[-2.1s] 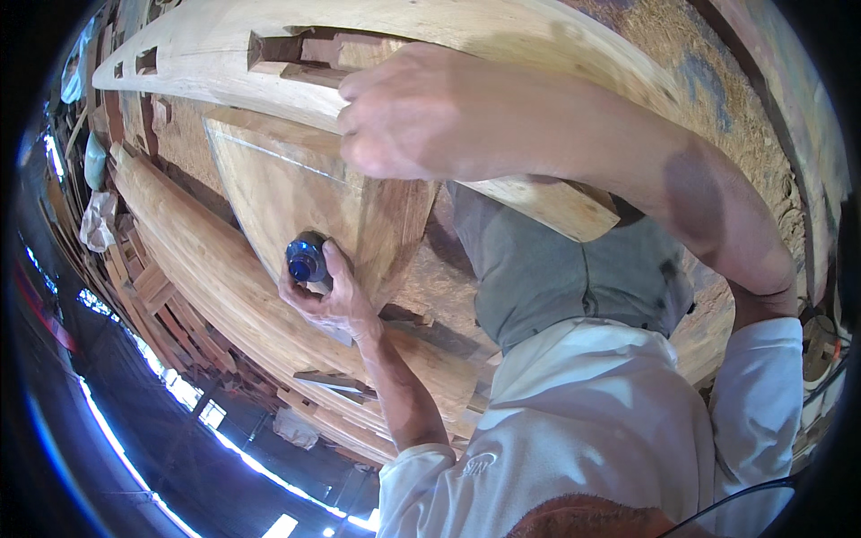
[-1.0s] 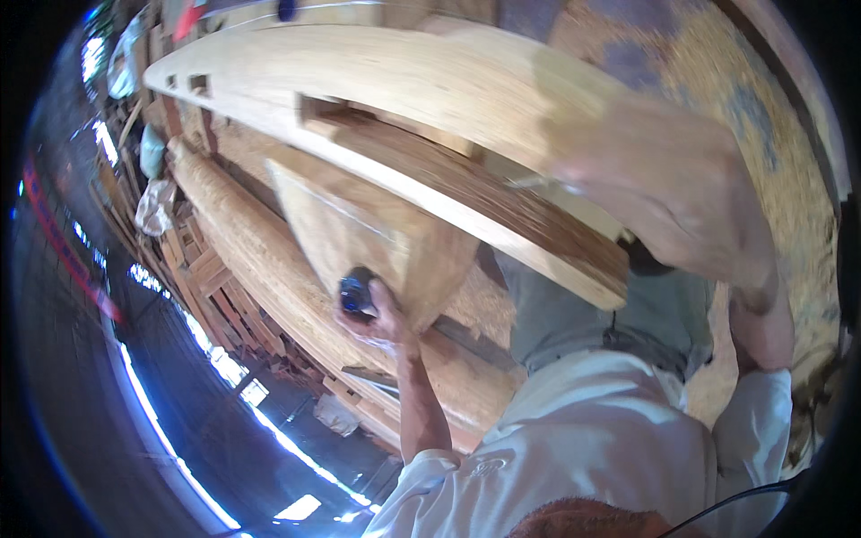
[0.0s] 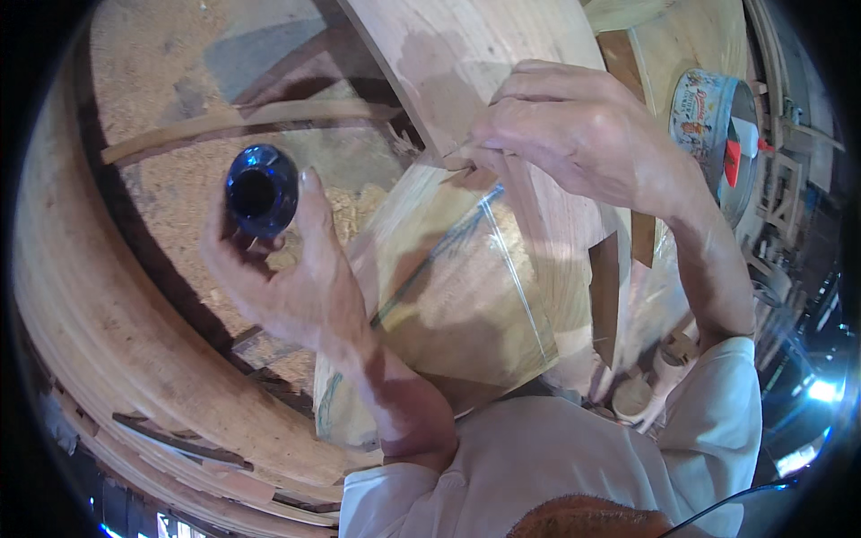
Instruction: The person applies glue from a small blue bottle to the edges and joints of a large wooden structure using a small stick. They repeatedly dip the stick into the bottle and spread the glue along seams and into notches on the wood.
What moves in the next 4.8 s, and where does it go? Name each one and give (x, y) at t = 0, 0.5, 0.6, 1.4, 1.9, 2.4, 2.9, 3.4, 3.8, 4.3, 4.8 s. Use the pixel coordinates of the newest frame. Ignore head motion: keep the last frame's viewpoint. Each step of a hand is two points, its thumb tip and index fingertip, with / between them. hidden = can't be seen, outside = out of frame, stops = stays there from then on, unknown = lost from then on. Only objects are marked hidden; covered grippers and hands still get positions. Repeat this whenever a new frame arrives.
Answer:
small blue glass bottle: (261, 191) (227, 229) (219, 244) (237, 230) (234, 235) (239, 227) (232, 260) (260, 228) (297, 204) (300, 217) (280, 230)
thin wooden stick: (457, 148) hidden hidden hidden hidden hidden (507, 129) (290, 211) (307, 194) (513, 111) (484, 140)
left hand: (305, 175)/(233, 184) (253, 211)/(208, 227) (248, 225)/(202, 240) (268, 220)/(215, 225) (260, 229)/(217, 233) (270, 234)/(220, 221) (280, 248)/(190, 234) (306, 211)/(219, 227) (335, 206)/(253, 203) (335, 211)/(256, 201) (323, 219)/(239, 217)
right hand: (512, 151)/(493, 130) (482, 158)/(461, 136) (486, 159)/(465, 139) (482, 177)/(476, 153) (490, 169)/(511, 154) (496, 162)/(492, 142) (568, 125)/(563, 122) (356, 249)/(328, 197) (364, 252)/(323, 213) (553, 131)/(537, 106) (520, 139)/(511, 117)

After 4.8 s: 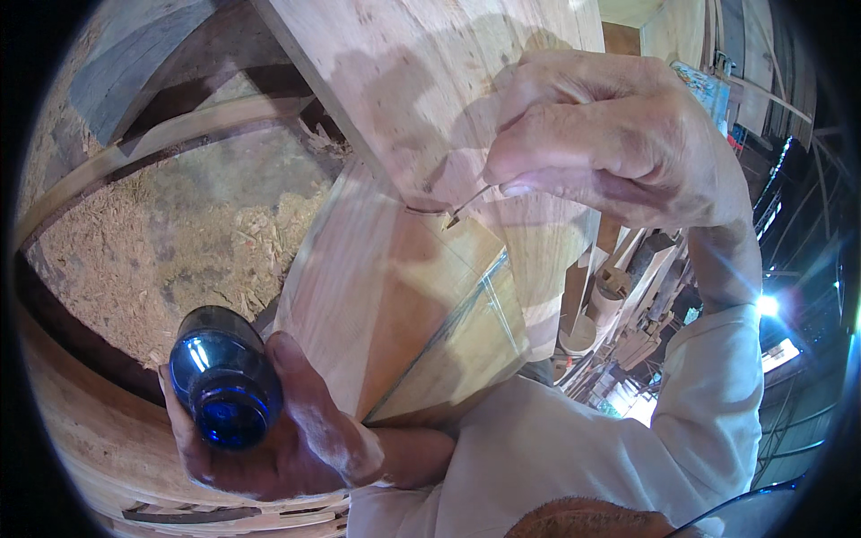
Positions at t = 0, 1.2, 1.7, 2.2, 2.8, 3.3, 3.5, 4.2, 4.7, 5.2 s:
small blue glass bottle: (225, 375) (216, 321) (213, 366) (209, 390) (224, 393) (228, 392) (227, 398) (226, 378) (184, 412) (157, 418)
thin wooden stick: (474, 200) (528, 234) hidden hidden hidden hidden hidden (580, 296) (533, 300) (540, 292)
left hand: (267, 337)/(168, 377) (274, 263)/(178, 325) (248, 327)/(173, 370) (233, 364)/(183, 380) (241, 362)/(179, 369) (252, 358)/(176, 377) (251, 358)/(177, 386) (265, 348)/(191, 395) (226, 363)/(165, 404) (202, 368)/(130, 420)
right hand: (524, 198)/(513, 167) (536, 276)/(554, 248) (491, 178)/(488, 157) (513, 202)/(542, 195) (482, 222)/(461, 181) (487, 210)/(466, 174) (491, 201)/(468, 170) (600, 299)/(615, 275) (544, 323)/(563, 304) (539, 326)/(558, 303)

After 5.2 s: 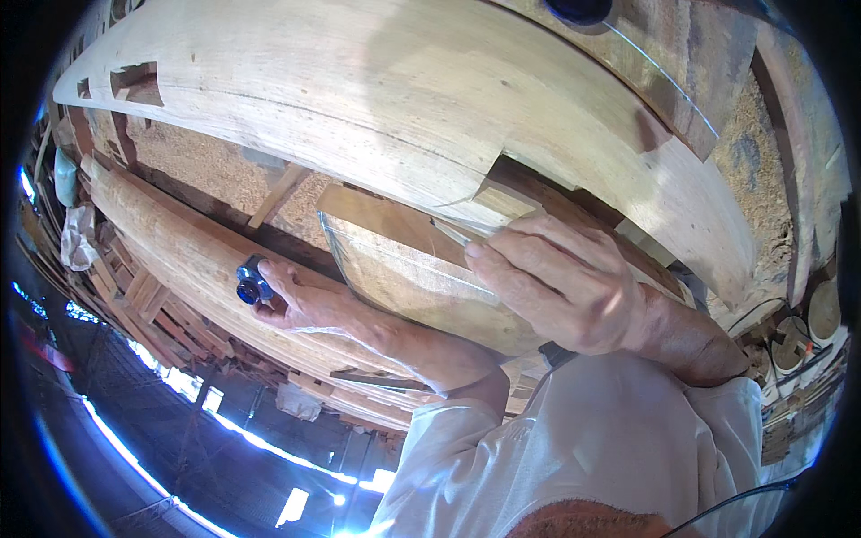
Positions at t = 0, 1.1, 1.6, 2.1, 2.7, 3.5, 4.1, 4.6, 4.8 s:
small blue glass bottle: (254, 280) (258, 285) (259, 270) (260, 270) (257, 268) (256, 306) (419, 312) (468, 301) (477, 296)
thin wooden stick: (455, 234) (393, 227) (409, 224) (401, 215) (412, 219) hidden hidden (628, 301) (627, 297)
left hand: (261, 265)/(255, 282) (266, 264)/(256, 281) (270, 253)/(258, 274) (272, 252)/(258, 272) (269, 251)/(260, 272) (264, 279)/(247, 304) (449, 303)/(406, 299) (496, 301)/(447, 287) (504, 297)/(460, 283)
right hand: (497, 278)/(483, 251) (438, 281)/(422, 248) (458, 276)/(443, 249) (449, 265)/(435, 240) (464, 265)/(448, 244) (575, 336)/(565, 316) (630, 318)/(639, 315) (644, 303)/(648, 289) (640, 301)/(645, 284)

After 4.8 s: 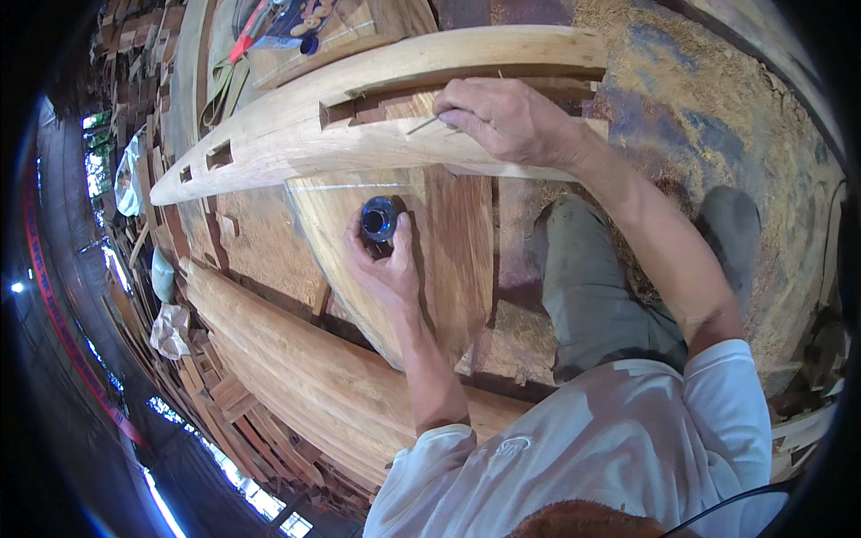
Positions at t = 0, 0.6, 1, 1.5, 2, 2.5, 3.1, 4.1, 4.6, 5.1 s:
small blue glass bottle: (378, 219) (392, 203) (399, 203) (405, 193) (375, 206) (373, 201) (361, 198) (372, 204) (372, 203) (366, 200)
thin wooden stick: (425, 124) (434, 127) (422, 210) (411, 212) (559, 200) hidden hidden (492, 173) (486, 172) (505, 149)
left hand: (402, 218)/(363, 210) (416, 203)/(371, 192) (419, 204)/(375, 199) (427, 196)/(381, 190) (405, 197)/(362, 198) (405, 194)/(366, 192) (391, 200)/(345, 193) (399, 201)/(365, 192) (398, 201)/(365, 193) (390, 201)/(358, 192)
right hand: (449, 124)/(446, 112) (452, 120)/(443, 117) (456, 210)/(440, 205) (433, 209)/(427, 205) (565, 204)/(561, 198) (522, 168)/(521, 177) (504, 170)/(504, 181) (498, 177)/(493, 182) (501, 182)/(495, 184) (504, 148)/(497, 149)

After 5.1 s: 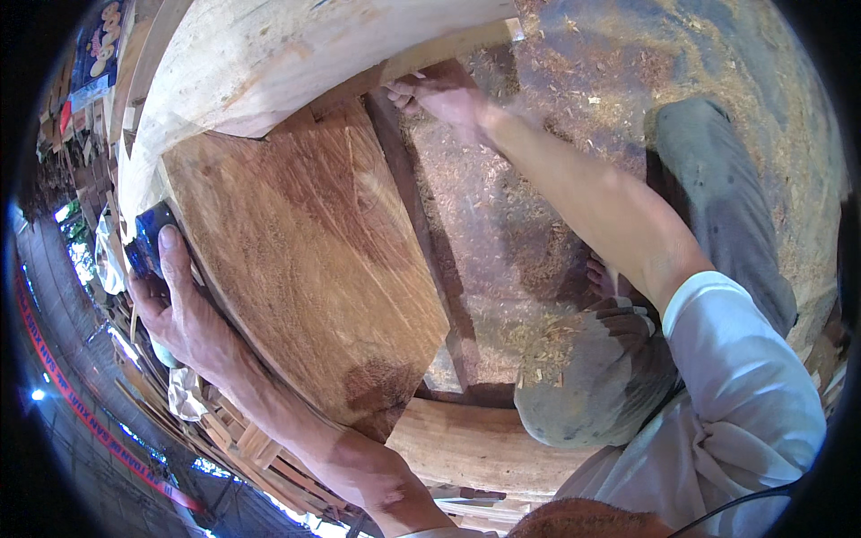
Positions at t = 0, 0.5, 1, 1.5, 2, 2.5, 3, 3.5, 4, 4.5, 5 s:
small blue glass bottle: (151, 239) (146, 242) (158, 243) (176, 225) (214, 333) outside (177, 495) (134, 402) (106, 312) (122, 208) (112, 197)
thin wooden stick: (389, 86) (417, 93) (482, 113) (682, 225) hidden outside (163, 511) (114, 421) (179, 367) (225, 280) (254, 181)
left hand: (164, 230)/(156, 228) (161, 230)/(157, 231) (171, 228)/(158, 228) (183, 220)/(170, 225) (214, 335)/(208, 328) outside (185, 498)/(172, 495) (140, 404)/(128, 398) (115, 322)/(99, 302) (129, 219)/(116, 197) (122, 207)/(115, 183)
right hand: (383, 84)/(382, 92) (375, 75)/(366, 79) (436, 88)/(431, 90) (735, 186)/(695, 170) unknown

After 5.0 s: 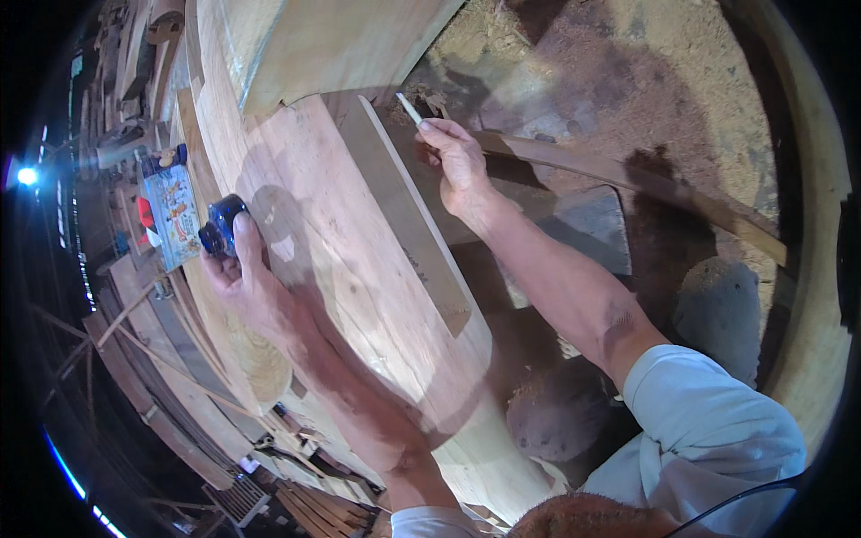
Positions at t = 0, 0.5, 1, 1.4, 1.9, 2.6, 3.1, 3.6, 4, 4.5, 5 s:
thin wooden stick: (410, 110) (378, 109) (375, 104) (373, 104) (373, 102) (377, 107) (377, 112) (386, 118) (382, 116) (376, 112) (371, 110)
right hand: (422, 125)/(423, 123) (394, 120)/(389, 119) (391, 116)/(387, 114) (390, 115)/(385, 114) (389, 111)/(386, 113) (392, 119)/(389, 120) (390, 125)/(390, 126) (398, 127)/(399, 129) (392, 124)/(392, 128) (388, 125)/(385, 126) (377, 122)/(376, 121)

